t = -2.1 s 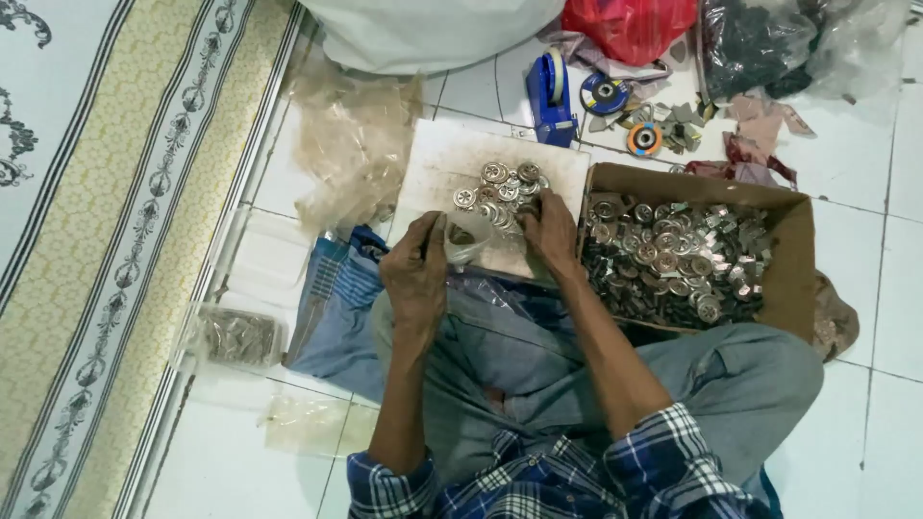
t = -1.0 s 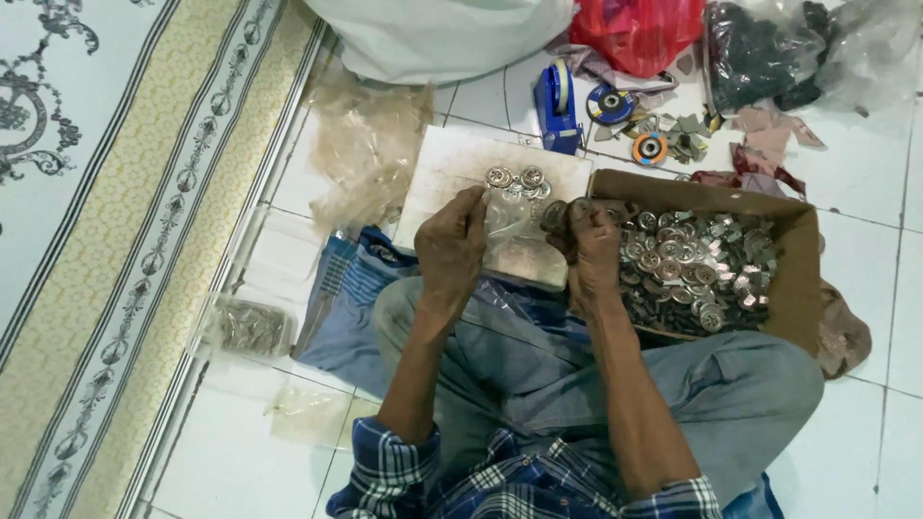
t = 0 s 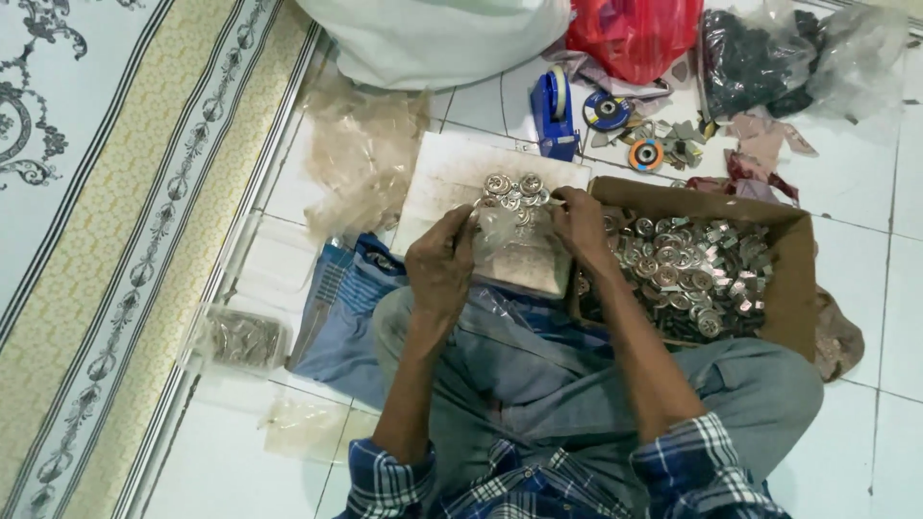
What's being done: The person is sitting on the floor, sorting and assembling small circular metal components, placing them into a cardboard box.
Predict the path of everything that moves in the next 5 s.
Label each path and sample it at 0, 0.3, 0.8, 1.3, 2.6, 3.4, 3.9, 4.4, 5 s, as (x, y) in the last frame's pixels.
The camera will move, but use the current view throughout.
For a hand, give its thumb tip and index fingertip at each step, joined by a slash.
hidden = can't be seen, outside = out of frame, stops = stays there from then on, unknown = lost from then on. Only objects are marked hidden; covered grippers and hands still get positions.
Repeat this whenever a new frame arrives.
small clear plastic bag: (495, 231) (485, 244) (490, 235) (487, 230) (455, 247) (487, 236) (488, 229) (488, 242) (475, 243)
round metal disc: (531, 183) (543, 190) (564, 202) hidden hidden hidden hidden hidden hidden
round metal disc: hidden hidden hidden hidden hidden (538, 202) (538, 202) (538, 202) (532, 229)
left hand: (474, 216)/(476, 211) (466, 226)/(469, 224) (472, 221)/(475, 218) (478, 226)/(481, 216) (435, 232)/(439, 234) (474, 222)/(475, 216) (481, 220)/(484, 208) (461, 223)/(465, 218) (458, 226)/(459, 223)
right hand: (555, 205)/(554, 190) (532, 198)/(525, 178) (575, 198)/(571, 193) (505, 240)/(489, 228) (526, 220)/(535, 201) (557, 222)/(560, 224) (495, 237)/(487, 225) (529, 227)/(553, 195) (533, 234)/(545, 219)

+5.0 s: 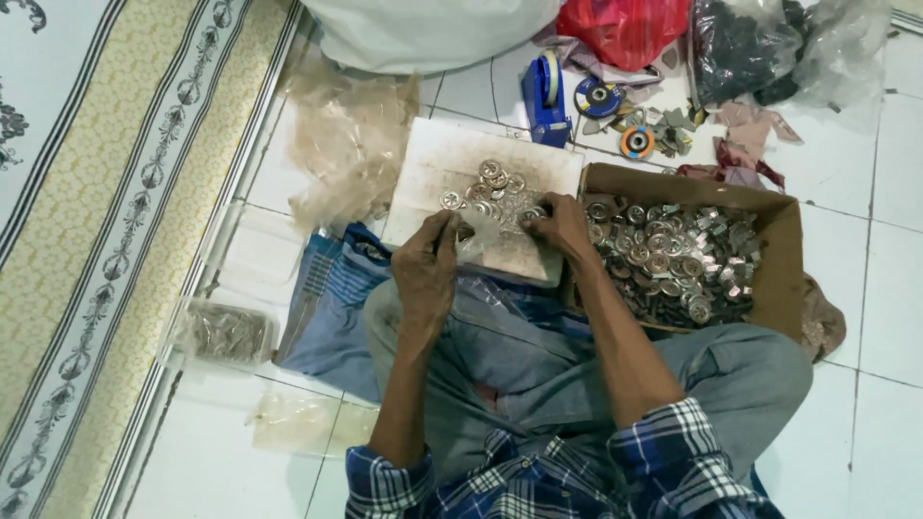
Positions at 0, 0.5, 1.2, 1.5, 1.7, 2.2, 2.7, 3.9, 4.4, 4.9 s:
small clear plastic bag: (477, 234) (491, 229) (485, 230) (479, 224) (475, 225) (447, 244) (447, 250) (469, 243) (480, 235) (454, 231)
round metal disc: hidden hidden hidden hidden hidden hidden (537, 213) (545, 209) (521, 203) hidden
left hand: (460, 217)/(461, 213) (473, 202)/(477, 196) (473, 216)/(478, 208) (465, 215)/(467, 200) (445, 207)/(446, 199) (416, 232)/(431, 224) (422, 233)/(430, 230) (448, 223)/(453, 222) (455, 220)/(458, 209) (423, 208)/(427, 201)
right hand: (526, 225)/(538, 210) (529, 213)/(534, 198) (494, 224)/(481, 220) (497, 224)/(475, 214) (506, 203)/(501, 188) (476, 217)/(495, 201) (531, 215)/(538, 208) (543, 210)/(547, 202) (530, 203)/(524, 194) (517, 200)/(511, 190)

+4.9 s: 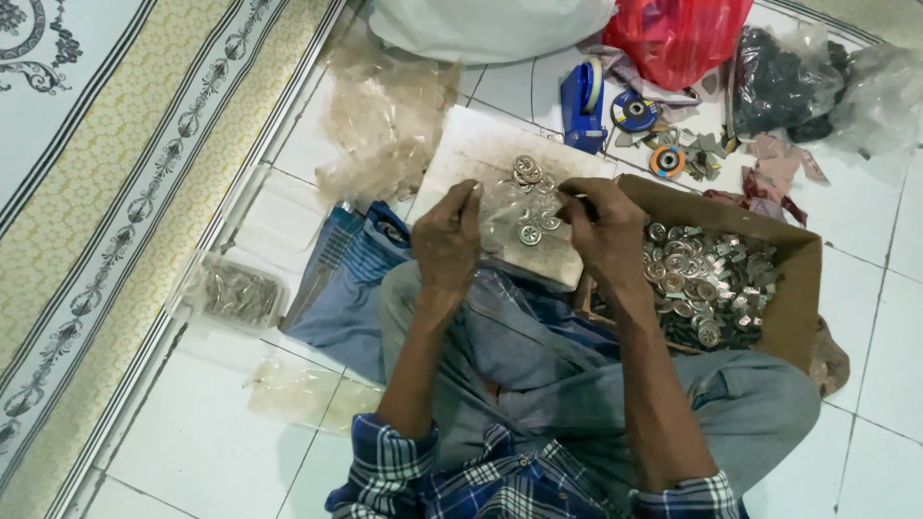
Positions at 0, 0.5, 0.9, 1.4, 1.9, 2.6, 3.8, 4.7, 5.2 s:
small clear plastic bag: (502, 216) (496, 223) (491, 224) (506, 223) (524, 208) (527, 203) (530, 240) (554, 212) (530, 244)
round metal disc: (529, 234) (532, 234) (531, 213) (547, 219) hidden hidden hidden hidden hidden
left hand: (476, 189)/(479, 184) (472, 197)/(479, 194) (470, 202)/(477, 199) (487, 204)/(490, 199) (518, 196)/(521, 189) (517, 171)/(519, 167) (509, 248)/(514, 243) (550, 199)/(552, 187) (506, 247)/(508, 236)
right hand: (563, 197)/(559, 186) (536, 240)/(542, 228) (525, 222)/(532, 207) (534, 231)/(547, 216) (526, 208)/(532, 203) (540, 211)/(532, 195) (547, 202)/(540, 171) (564, 208)/(560, 196) (541, 213)/(533, 174)

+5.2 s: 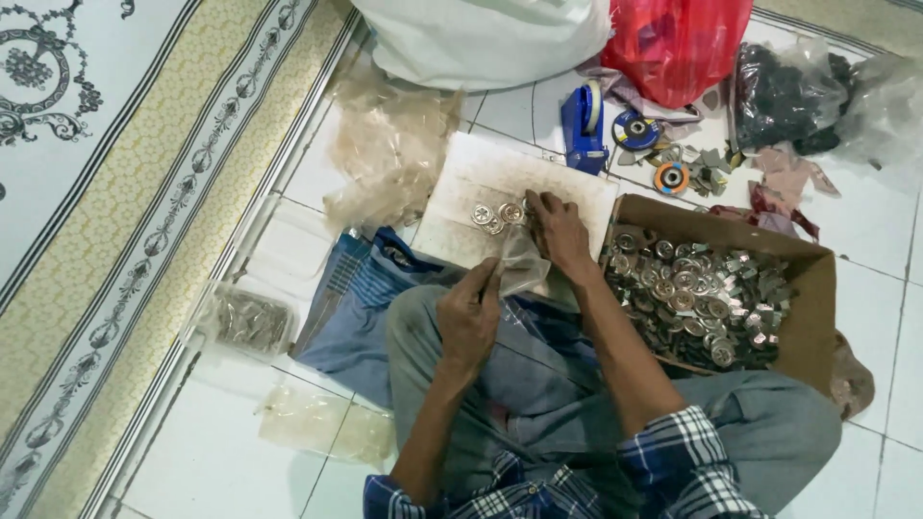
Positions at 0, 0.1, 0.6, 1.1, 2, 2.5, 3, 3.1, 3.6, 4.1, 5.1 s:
small clear plastic bag: (521, 264) (519, 261) (526, 240) (520, 212) (480, 221) (452, 230) (459, 235) (459, 235) (475, 226) (488, 225) (493, 246)
round metal disc with star pattern: (482, 215) (482, 215) (482, 215) hidden hidden hidden (505, 203) (506, 202) hidden hidden hidden
left hand: (497, 267)/(499, 257) (490, 264)/(492, 254) (509, 223)/(510, 217) (496, 189)/(501, 183) (458, 190)/(461, 186) (423, 199)/(427, 193) (426, 202)/(431, 198) (427, 202)/(432, 200) (449, 200)/(450, 195) (464, 202)/(467, 199) (465, 208)/(464, 201)
right hand: (539, 229)/(529, 191) (543, 230)/(526, 194) (537, 220)/(549, 203) (547, 214)/(555, 205) (496, 201)/(489, 187) (501, 228)/(481, 202) (526, 220)/(519, 199) (522, 220)/(515, 201) (503, 204)/(513, 195) (524, 207)/(523, 192) (499, 222)/(486, 207)

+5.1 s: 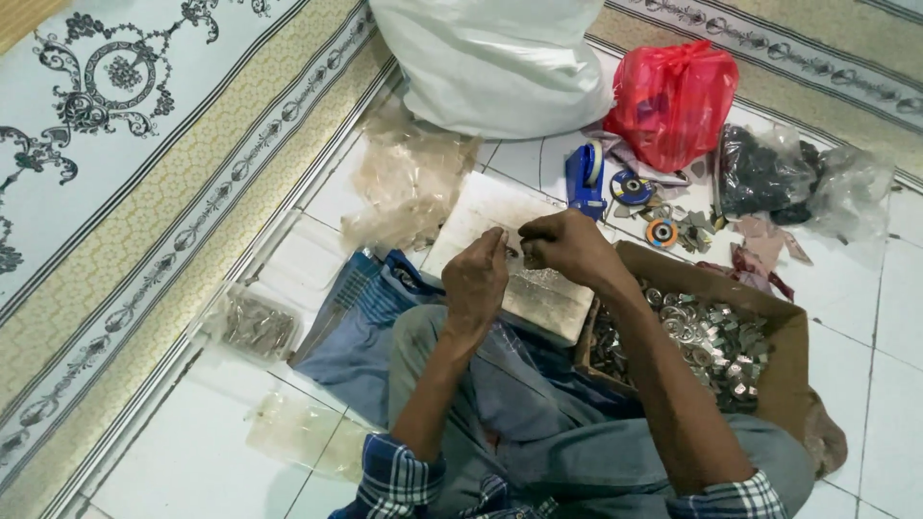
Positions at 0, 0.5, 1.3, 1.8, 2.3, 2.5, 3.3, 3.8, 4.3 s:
small clear plastic bag: (522, 274) (517, 271) (544, 250) (562, 251) (556, 277) (558, 275) (568, 279) stops
left hand: (504, 236)/(502, 230) (503, 237)/(501, 228) (528, 221)/(528, 222) (556, 293)/(566, 277) (546, 327)/(531, 315) (551, 329)/(542, 328) (552, 322)/(541, 319) (550, 324)/(534, 326) (548, 324)/(533, 326)
right hand: (528, 253)/(516, 240) (517, 254)/(522, 223) (573, 219)/(559, 219) (588, 306)/(578, 286) (574, 313)/(575, 324) (573, 316)/(587, 310) (587, 315)/(587, 314) (583, 316)/(583, 318) (581, 321)/(586, 315)

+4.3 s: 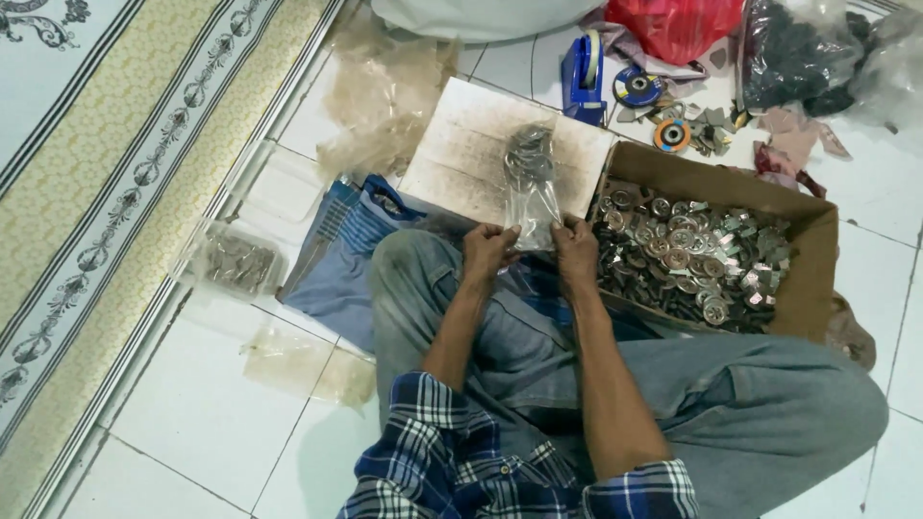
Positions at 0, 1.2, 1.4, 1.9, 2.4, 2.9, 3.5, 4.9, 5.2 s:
small clear plastic bag: (532, 182) (512, 179) (509, 172) (512, 173) (511, 174) (511, 168) (509, 165) (515, 168) (519, 165)
left hand: (518, 228)/(506, 234) (497, 238)/(501, 224) (494, 231)/(498, 222) (491, 211)/(492, 219) (496, 206)/(483, 204) (518, 241)/(519, 206) (526, 249)/(522, 203) (537, 250)/(532, 207) (561, 267)/(530, 197)
right hand: (551, 222)/(559, 217) (546, 252)/(547, 215) (549, 233)/(537, 200) (534, 211)/(540, 217) (533, 211)/(539, 216) (533, 214)/(540, 209) (535, 207)/(547, 190) (527, 213)/(531, 196) (589, 129)/(591, 119)

